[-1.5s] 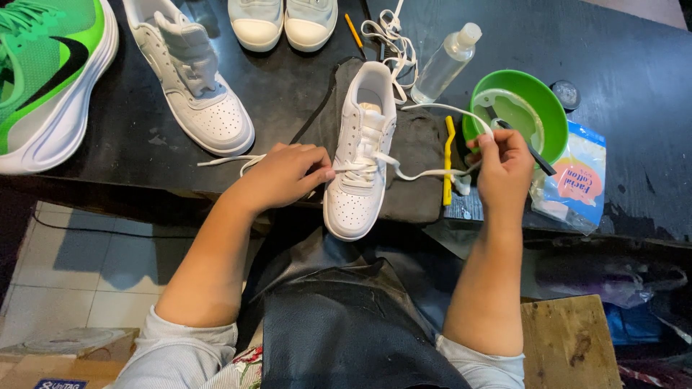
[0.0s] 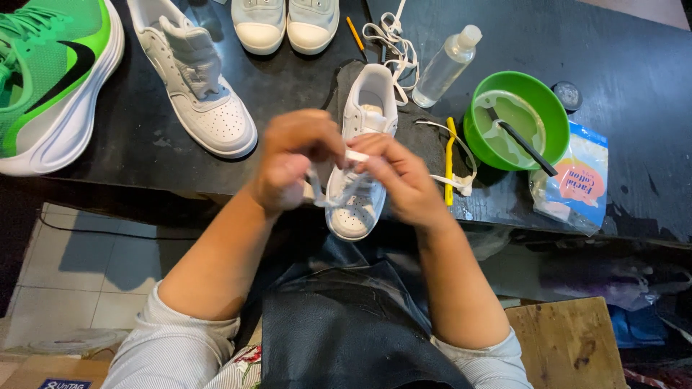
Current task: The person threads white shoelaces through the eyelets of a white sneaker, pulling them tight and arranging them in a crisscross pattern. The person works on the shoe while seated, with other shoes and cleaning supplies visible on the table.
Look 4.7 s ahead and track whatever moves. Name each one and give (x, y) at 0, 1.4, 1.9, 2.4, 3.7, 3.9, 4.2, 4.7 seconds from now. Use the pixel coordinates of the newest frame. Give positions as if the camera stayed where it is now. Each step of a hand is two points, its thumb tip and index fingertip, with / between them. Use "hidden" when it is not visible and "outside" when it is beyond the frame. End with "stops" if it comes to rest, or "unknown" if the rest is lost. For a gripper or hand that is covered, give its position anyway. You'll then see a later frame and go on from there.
left hand: (304, 174)/(343, 169) (340, 157)/(334, 156) (337, 155)/(331, 153) (336, 153)/(330, 155) (341, 172)/(341, 164) (337, 176)/(338, 162) (335, 166)/(332, 169) (345, 151)/(338, 174)
right hand: (369, 162)/(359, 172) (361, 156)/(364, 156) (357, 157)/(360, 156) stops

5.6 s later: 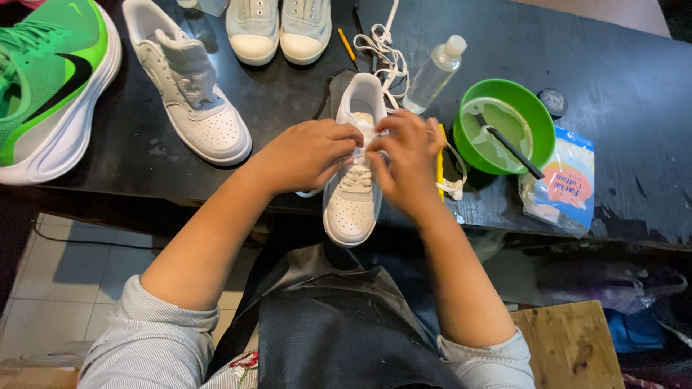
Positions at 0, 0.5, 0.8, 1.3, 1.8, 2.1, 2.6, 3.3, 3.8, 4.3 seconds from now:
left hand: (355, 158)/(348, 158) (352, 159)/(341, 161) (350, 161)/(339, 163) (353, 161)/(340, 162) (353, 161)/(341, 163) (356, 159)/(351, 157) (358, 156)/(352, 157) (350, 171)/(348, 171) (357, 165)/(351, 165) (348, 158)/(348, 164)
right hand: (368, 153)/(374, 157) (363, 158)/(365, 153) (383, 139)/(390, 143) (391, 150)/(380, 141) (387, 143)/(382, 144) (430, 128)/(429, 135) (377, 130)/(371, 116) (357, 126)/(358, 112) (357, 128)/(350, 122) (384, 129)/(383, 118)

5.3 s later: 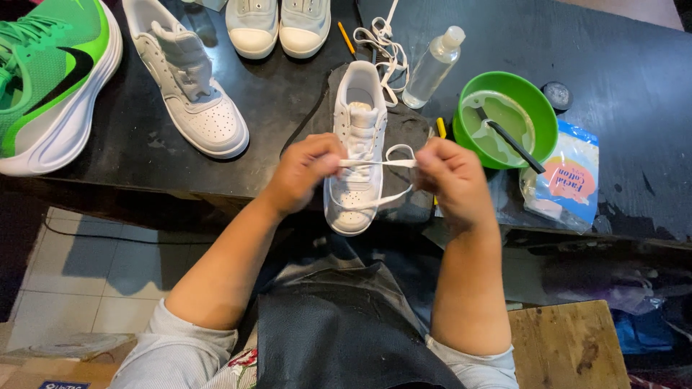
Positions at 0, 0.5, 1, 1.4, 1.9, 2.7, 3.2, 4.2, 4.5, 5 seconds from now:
white shoelace: (368, 166) (374, 156) (371, 189) (367, 176) (366, 175) (366, 174) (364, 173) (363, 171) stops
left hand: (339, 158)/(337, 178) (290, 136)/(289, 161) (348, 157)/(348, 146) (360, 180)/(367, 172) (353, 160)/(353, 150) (356, 155)/(355, 147) (354, 155)/(353, 148) (350, 156)/(349, 149) stops
right hand: (420, 154)/(422, 170) (562, 151)/(537, 168) (467, 123)/(489, 133) (388, 150)/(383, 147) (381, 151)/(380, 151) (379, 155)/(381, 155) (379, 153)/(382, 153) (368, 151)/(368, 149) stops

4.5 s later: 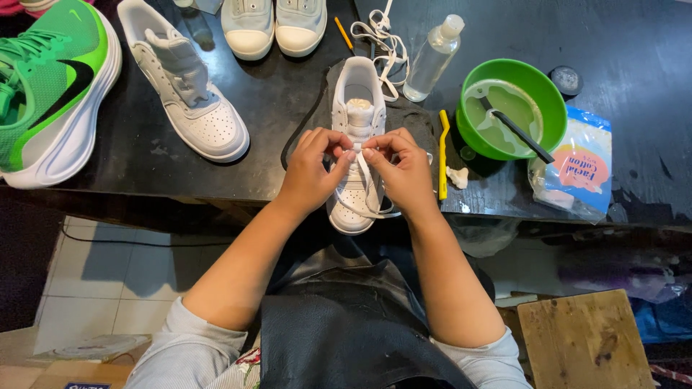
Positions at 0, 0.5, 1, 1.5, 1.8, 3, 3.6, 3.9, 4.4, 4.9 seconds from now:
white shoelace: (361, 169) (360, 169) (362, 167) (359, 154) (352, 151) (347, 160) stops
left hand: (353, 153)/(347, 148) (350, 155)/(346, 149) (351, 148)/(343, 145) (317, 128)/(316, 143) (178, 99)/(192, 116) (331, 136)/(325, 123) (342, 147)/(332, 144) (330, 126)/(316, 163) (329, 144)/(328, 148) (338, 148)/(335, 150)
right hand: (363, 151)/(366, 146) (364, 149)/(369, 149) (366, 151)/(369, 149) (385, 158)/(391, 163) (379, 183)/(385, 179) (355, 111)/(359, 111) (351, 111)/(354, 118) stops

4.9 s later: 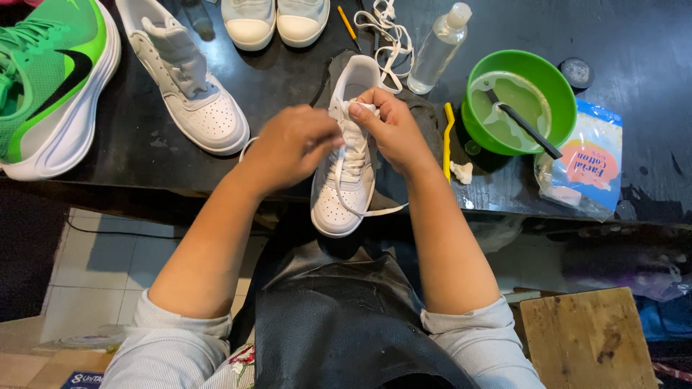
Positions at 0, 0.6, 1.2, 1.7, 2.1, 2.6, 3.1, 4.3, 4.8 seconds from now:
white shoelace: (343, 158) (340, 154) (337, 153) (343, 153) (345, 154) (344, 163) (330, 144) (333, 159) (341, 154)
left hand: (338, 143)/(336, 145) (320, 127)/(316, 134) (331, 145)/(319, 140) (331, 142)/(329, 141) (333, 128)/(327, 124) (328, 183)/(329, 184) (220, 107)/(244, 143) (334, 159)/(336, 164) (332, 144)/(330, 144)
right hand: (348, 106)/(353, 113) (345, 107)/(351, 114) (344, 108)/(355, 115) (347, 105)/(358, 110) (363, 106)/(361, 107) (361, 109)/(370, 95) (403, 133)/(398, 151) (336, 168)/(344, 166) (361, 117)/(371, 76)

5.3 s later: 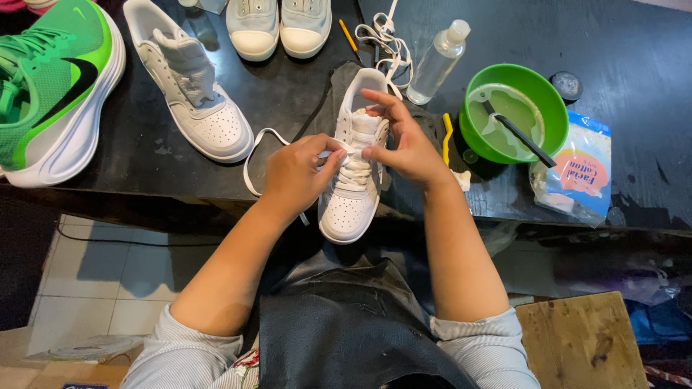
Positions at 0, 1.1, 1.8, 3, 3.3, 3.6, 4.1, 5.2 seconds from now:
left hand: (340, 155)/(338, 151) (341, 151)/(338, 149) (350, 149)/(344, 150) (350, 157)/(353, 156) (352, 156)/(351, 153) (356, 155)/(350, 141) (368, 134)/(381, 96) (336, 167)/(334, 162)
right hand: (358, 156)/(369, 90) (355, 158)/(365, 96) (358, 138)/(363, 85) (360, 156)/(371, 95) (361, 155)/(371, 95) (365, 151)/(374, 95) (370, 157)/(374, 150) (379, 162)/(386, 159)

